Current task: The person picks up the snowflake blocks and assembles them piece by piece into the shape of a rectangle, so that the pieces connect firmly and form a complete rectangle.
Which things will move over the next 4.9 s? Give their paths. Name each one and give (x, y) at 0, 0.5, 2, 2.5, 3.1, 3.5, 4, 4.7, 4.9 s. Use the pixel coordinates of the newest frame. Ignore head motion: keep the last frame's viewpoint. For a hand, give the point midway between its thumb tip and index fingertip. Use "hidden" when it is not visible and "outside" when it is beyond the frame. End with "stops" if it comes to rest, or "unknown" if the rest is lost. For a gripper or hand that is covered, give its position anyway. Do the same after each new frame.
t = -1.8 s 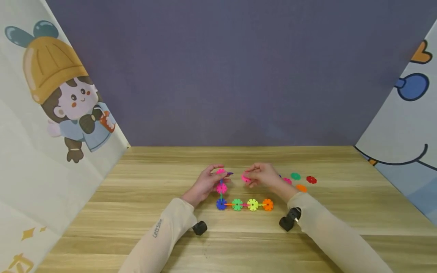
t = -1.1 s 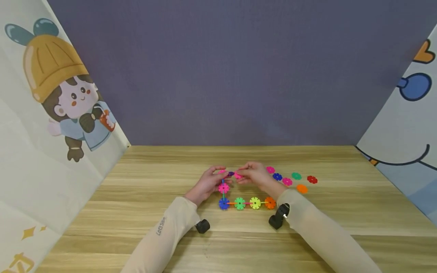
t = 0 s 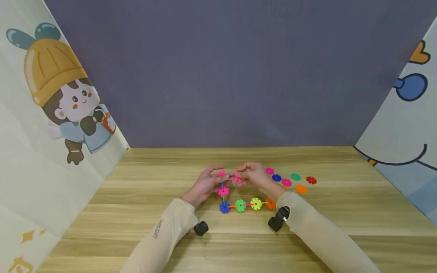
magenta snowflake block: (269, 171) (269, 171) (269, 171) (270, 172) (263, 176) (254, 176) (245, 176) stops
right hand: (238, 175) (238, 172) (272, 170) (272, 174) (267, 176) (259, 177) (251, 178) stops

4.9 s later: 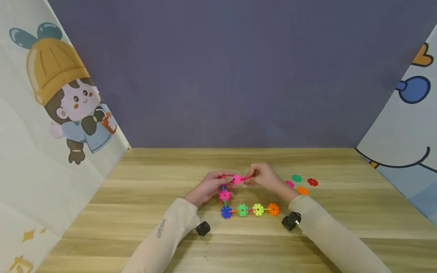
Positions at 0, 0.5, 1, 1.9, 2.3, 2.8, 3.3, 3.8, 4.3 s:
multicolored snowflake block assembly: (242, 200) (240, 200) (240, 199) (239, 201) (236, 201) (226, 201) (218, 200) stops
pink snowflake block: (237, 180) (236, 180) (236, 178) (236, 178) (233, 179) (227, 180) (218, 179) (215, 181) (216, 182)
magenta snowflake block: (246, 178) (244, 178) (244, 176) (242, 177) (241, 179) (235, 181) (226, 179) stops
left hand: (236, 178) (235, 178) (236, 176) (235, 177) (233, 176) (227, 175) stops
right hand: (251, 181) (249, 182) (249, 180) (247, 180) (260, 174) (276, 177) (278, 181) stops

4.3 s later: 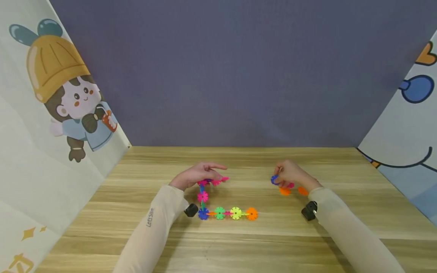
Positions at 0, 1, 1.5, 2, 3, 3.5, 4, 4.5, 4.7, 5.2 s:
multicolored snowflake block assembly: (219, 202) (224, 201) (228, 200) (230, 200) (230, 200) (230, 201) (232, 203) stops
pink snowflake block: (216, 181) (219, 181) (222, 181) (224, 181) (225, 182) (225, 182) (224, 187) stops
blue snowflake block: (274, 180) (262, 179) (252, 178) (246, 177) (240, 176) (239, 178) stops
left hand: (225, 174) (227, 174) (230, 174) (232, 176) (233, 177) stops
right hand: (277, 182) (264, 178) (255, 177) (249, 175) (242, 175) (242, 177) (240, 179) (260, 171) (271, 173) (284, 187)

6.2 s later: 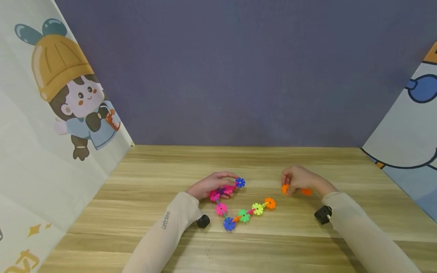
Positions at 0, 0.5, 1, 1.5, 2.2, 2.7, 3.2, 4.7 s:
orange snowflake block: (285, 189) (267, 184) (254, 181) (250, 181) (250, 180) (251, 182) (250, 181) (238, 180)
right hand: (289, 191) (270, 182) (259, 181) (254, 182) (254, 182) (255, 183) (254, 183) (292, 186)

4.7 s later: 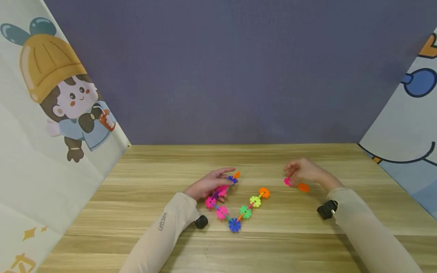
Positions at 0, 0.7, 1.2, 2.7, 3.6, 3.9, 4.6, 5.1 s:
pink snowflake block: (288, 181) (284, 180) (272, 176) (243, 173) (240, 173) (240, 173) (235, 171) (236, 172)
right hand: (290, 179) (288, 184) (276, 176) (246, 172) (243, 172) (244, 172) (276, 162) (293, 166)

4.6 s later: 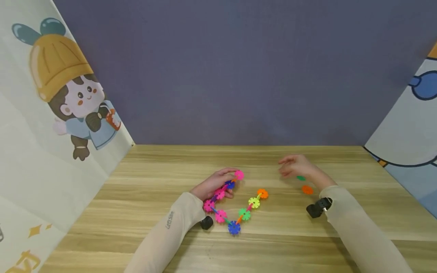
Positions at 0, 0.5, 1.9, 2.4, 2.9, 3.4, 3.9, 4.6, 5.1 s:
green snowflake block: (301, 177) (301, 177) (302, 180) (288, 181) (269, 185) (252, 181) (243, 179) (239, 179) (238, 183)
right hand: (282, 168) (299, 173) (305, 182) (292, 181) (277, 182) (261, 181) (251, 181) (247, 181) (245, 184)

